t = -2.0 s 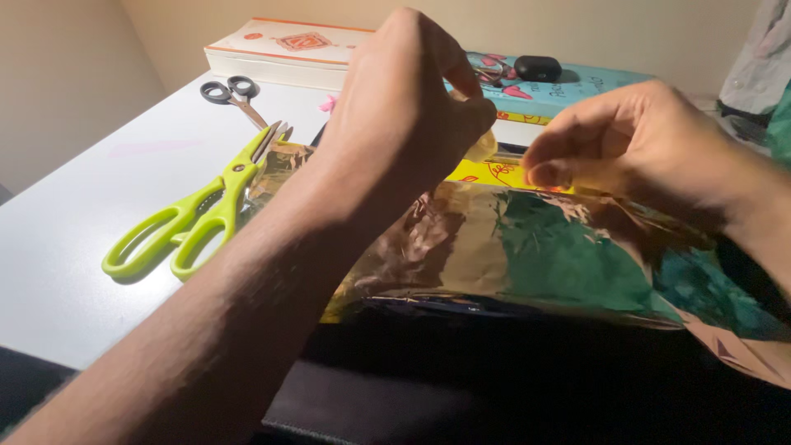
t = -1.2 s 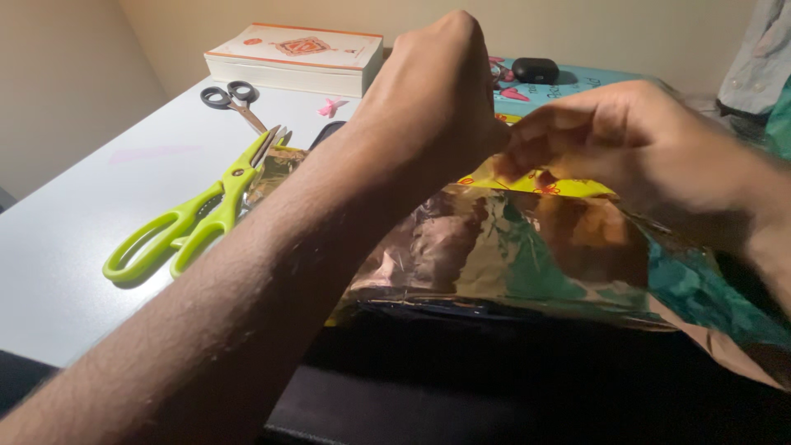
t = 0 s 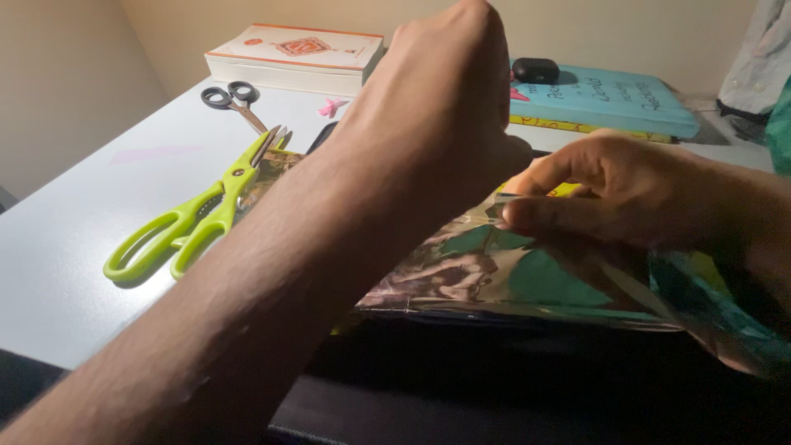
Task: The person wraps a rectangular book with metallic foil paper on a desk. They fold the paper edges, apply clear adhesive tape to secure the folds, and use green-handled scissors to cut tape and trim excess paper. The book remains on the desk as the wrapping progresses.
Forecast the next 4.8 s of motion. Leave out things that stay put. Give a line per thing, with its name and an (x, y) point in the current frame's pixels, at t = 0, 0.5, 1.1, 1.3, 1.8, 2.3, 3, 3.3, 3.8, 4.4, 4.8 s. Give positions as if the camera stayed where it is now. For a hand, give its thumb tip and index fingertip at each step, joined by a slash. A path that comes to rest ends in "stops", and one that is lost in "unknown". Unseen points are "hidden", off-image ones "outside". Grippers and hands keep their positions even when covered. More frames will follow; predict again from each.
green-handled scissors: (210, 206) (210, 206) (210, 206) (210, 206) (210, 206) (210, 206) (210, 206) (210, 206) (239, 196) (250, 176) (369, 280)
roll of clear tape: (490, 174) (503, 171) (506, 168) (511, 161) (519, 178) (536, 197) (526, 179) (524, 176) (535, 176) (537, 175) (540, 171)
foil wrapping paper with yellow floral side: (507, 253) (534, 262) (494, 248) (520, 246) (475, 287) (528, 316) (518, 296) (517, 286) (494, 296) stops
left hand: (503, 137)/(485, 109) (521, 215)/(494, 95) (520, 347)/(477, 247) (548, 340)/(497, 239) (453, 280)/(398, 246) (516, 344)/(425, 333) (525, 308)/(489, 237) (527, 310)/(502, 263) (253, 225)/(231, 209) (263, 231)/(247, 225) (372, 364)/(354, 297)
right hand: (503, 218)/(503, 227) (532, 204)/(487, 138) (515, 206)/(483, 150) (501, 202)/(492, 150) (509, 211)/(493, 162) (539, 228)/(527, 205) (522, 206)/(512, 182) (532, 197)/(523, 182) (531, 195)/(524, 184) (530, 186)/(524, 183) (535, 176)/(531, 173)

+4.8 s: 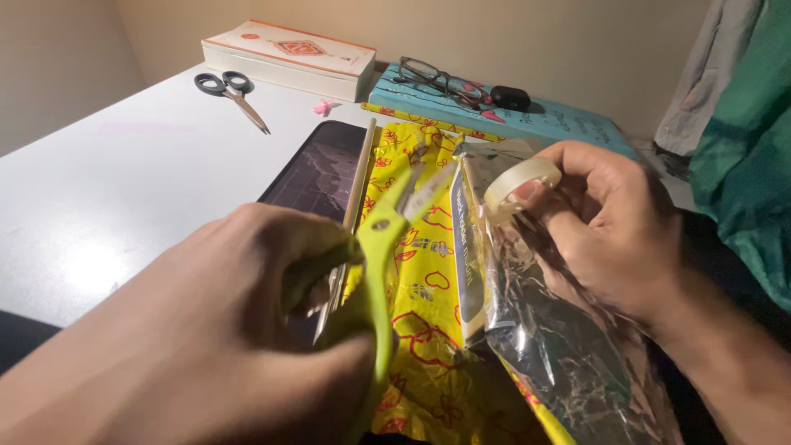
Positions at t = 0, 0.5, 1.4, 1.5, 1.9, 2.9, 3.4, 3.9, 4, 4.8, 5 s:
green-handled scissors: (377, 266) (402, 305) (314, 219) (282, 215) (279, 219) (266, 226) stops
roll of clear tape: (520, 188) (519, 178) (544, 161) (539, 163) (512, 135) (216, 186) stops
foil wrapping paper with yellow floral side: (484, 287) (484, 287) (484, 287) (484, 287) (484, 287) (484, 287) (477, 288) (462, 285) (465, 286) (504, 296) (480, 278)
blue and white book-like box: (477, 247) (477, 247) (477, 247) (477, 247) (477, 247) (477, 247) (477, 247) (477, 247) (477, 247) (513, 255) (507, 256)
left hand: (383, 338)/(362, 281) (369, 407)/(374, 342) (295, 292)/(274, 283) (287, 249)/(245, 227) (305, 224)/(302, 200) (221, 147)/(186, 139) (370, 229)/(332, 214) (343, 158)/(334, 171) (334, 187)/(318, 189) (481, 284)/(439, 242) (459, 203)/(448, 179)
right hand: (518, 190)/(515, 188) (523, 179)/(517, 181) (549, 159)/(532, 166) (547, 167)/(525, 168) (527, 145)/(506, 143) (510, 194)/(515, 159) (520, 233)/(529, 202) (511, 228)/(521, 200) (517, 210)/(516, 194) (540, 202)/(535, 184) (566, 221)/(585, 201)

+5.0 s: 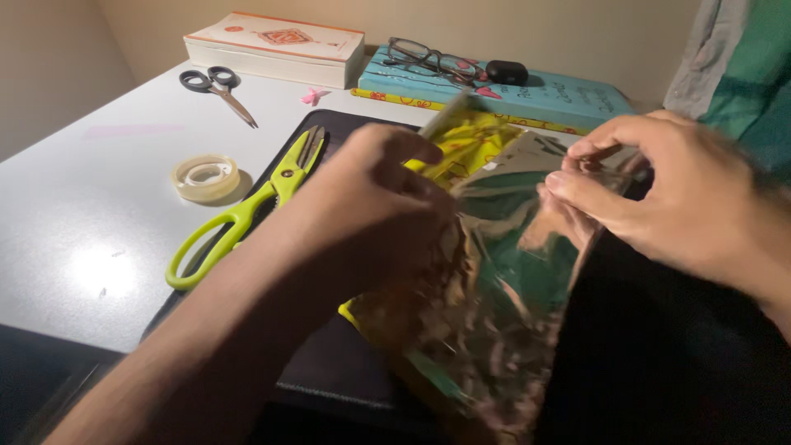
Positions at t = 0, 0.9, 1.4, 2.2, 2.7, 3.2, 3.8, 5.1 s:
roll of clear tape: (206, 178) (206, 178) (206, 178) (206, 178) (206, 178) (206, 178) (206, 178) (315, 107)
foil wrapping paper with yellow floral side: (482, 253) (483, 204) (500, 197) (487, 180) (484, 181) (474, 185) (430, 189) (444, 193)
blue and white book-like box: (507, 229) (496, 200) (507, 199) (500, 180) (496, 178) (484, 181) hidden hidden
left hand: (455, 176)/(443, 152) (371, 124)/(361, 104) (440, 208)/(401, 181) (459, 255)/(401, 184) (433, 244)/(396, 198) (431, 244)/(400, 210) (411, 226)/(390, 197) (339, 109)/(318, 131)
right hand: (572, 189)/(591, 168) (652, 182)/(651, 167) (621, 179)/(598, 177) (629, 208)/(600, 173) (625, 250)/(601, 170) (603, 176)/(624, 148) (402, 147)/(386, 146) (410, 144)/(404, 148)

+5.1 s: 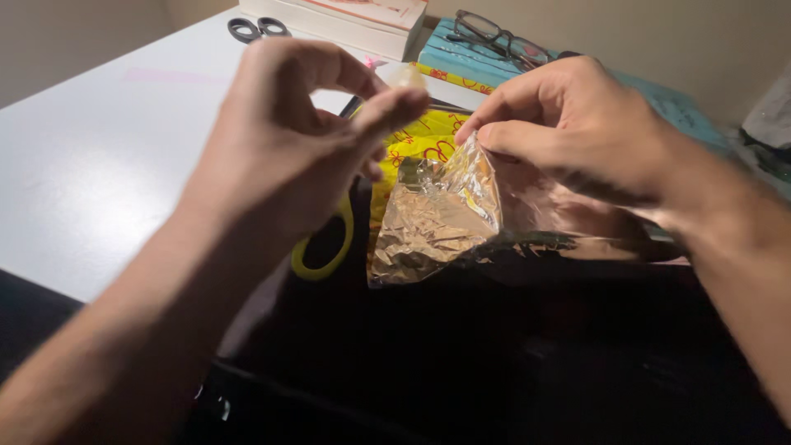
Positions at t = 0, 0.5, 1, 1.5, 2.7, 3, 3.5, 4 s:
roll of clear tape: (402, 89) (425, 116) (422, 115) (424, 97) (429, 81) (415, 123) (447, 165) (443, 167)
left hand: (426, 93)/(391, 114) (461, 141)/(426, 153) (450, 128)/(399, 90) (449, 108)/(423, 43) (431, 77)/(406, 94) (445, 79)/(417, 91) (443, 126)/(444, 136) (450, 141)/(458, 137)
right hand: (484, 141)/(473, 143) (480, 133)/(480, 109) (472, 98)/(478, 95) (494, 89)/(497, 114) (492, 119)/(481, 94) (493, 140)/(468, 129) (486, 154)/(467, 146) (497, 151)/(479, 147)

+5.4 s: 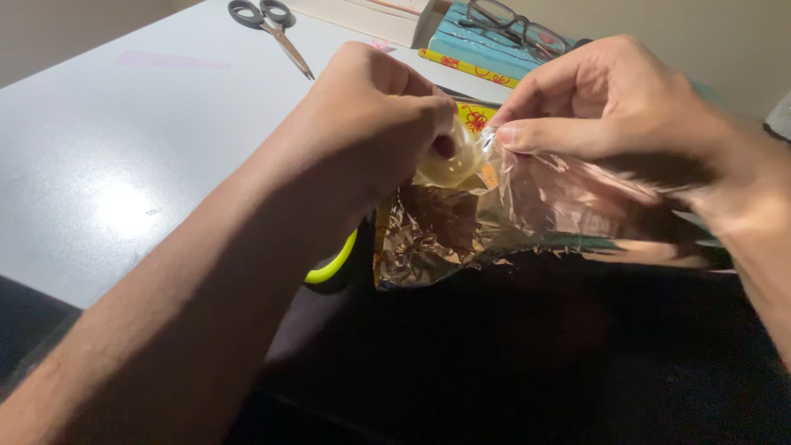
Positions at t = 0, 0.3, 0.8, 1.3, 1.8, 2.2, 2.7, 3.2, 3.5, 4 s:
green-handled scissors: (331, 260) (331, 260) (331, 260) (331, 260) (331, 260) (331, 260) (331, 260) (324, 175) (323, 173) (272, 192)
roll of clear tape: (450, 153) (450, 159) (462, 159) (447, 145) (443, 127) (445, 128) (450, 118) (445, 113) (445, 108) (449, 103)
foil wrapping paper with yellow floral side: (531, 200) (532, 202) (539, 200) (538, 200) (540, 195) (541, 199) (549, 196) stops
left hand: (450, 119)/(461, 124) (451, 131)/(476, 130) (450, 124)/(441, 87) (437, 135)/(416, 101) (425, 122)/(443, 81) (419, 122)/(440, 87) (430, 110)/(422, 90) (325, 205)/(276, 192) (316, 215)/(268, 190) (335, 248)/(240, 282)
right hand: (509, 143)/(491, 132) (510, 146)/(493, 142) (510, 134)/(482, 132) (510, 132)/(484, 140) (514, 106)/(486, 101) (514, 126)/(500, 119) (490, 95)/(468, 79) (464, 99)/(447, 91) (464, 96)/(449, 90) (465, 89)/(451, 90)

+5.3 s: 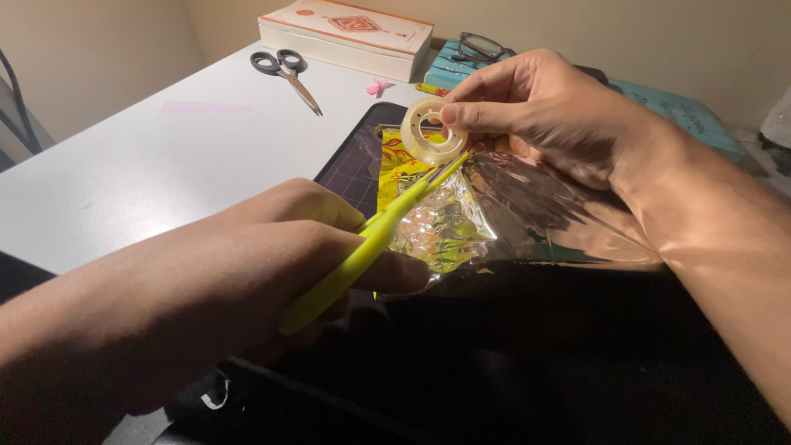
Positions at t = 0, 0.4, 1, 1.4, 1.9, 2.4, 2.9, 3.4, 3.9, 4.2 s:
green-handled scissors: (373, 237) (370, 243) (279, 188) (300, 202) stops
roll of clear tape: (434, 131) (433, 129) (468, 44) (485, 104) (500, 112) (492, 102) (309, 172) (340, 169) stops
foil wrapping paper with yellow floral side: (519, 208) (519, 208) (519, 208) (527, 215) (523, 219) (529, 216) (534, 214) (570, 199) stops
left hand: (341, 269)/(344, 279) (341, 287)/(359, 283) (276, 227)/(233, 210) (503, 190)/(448, 177) (459, 160)/(448, 188) (454, 81)/(453, 92) (301, 156)/(280, 148) (547, 210)/(501, 172) (537, 266)/(504, 195) (516, 264)/(490, 191)
right hand: (449, 116)/(439, 116) (453, 116)/(441, 112) (486, 42)/(471, 58) (492, 90)/(487, 95) (515, 103)/(506, 104) (513, 92)/(510, 84) (684, 160)/(661, 157) (698, 192)/(660, 180) (731, 265)/(714, 209) (678, 326)/(669, 216)

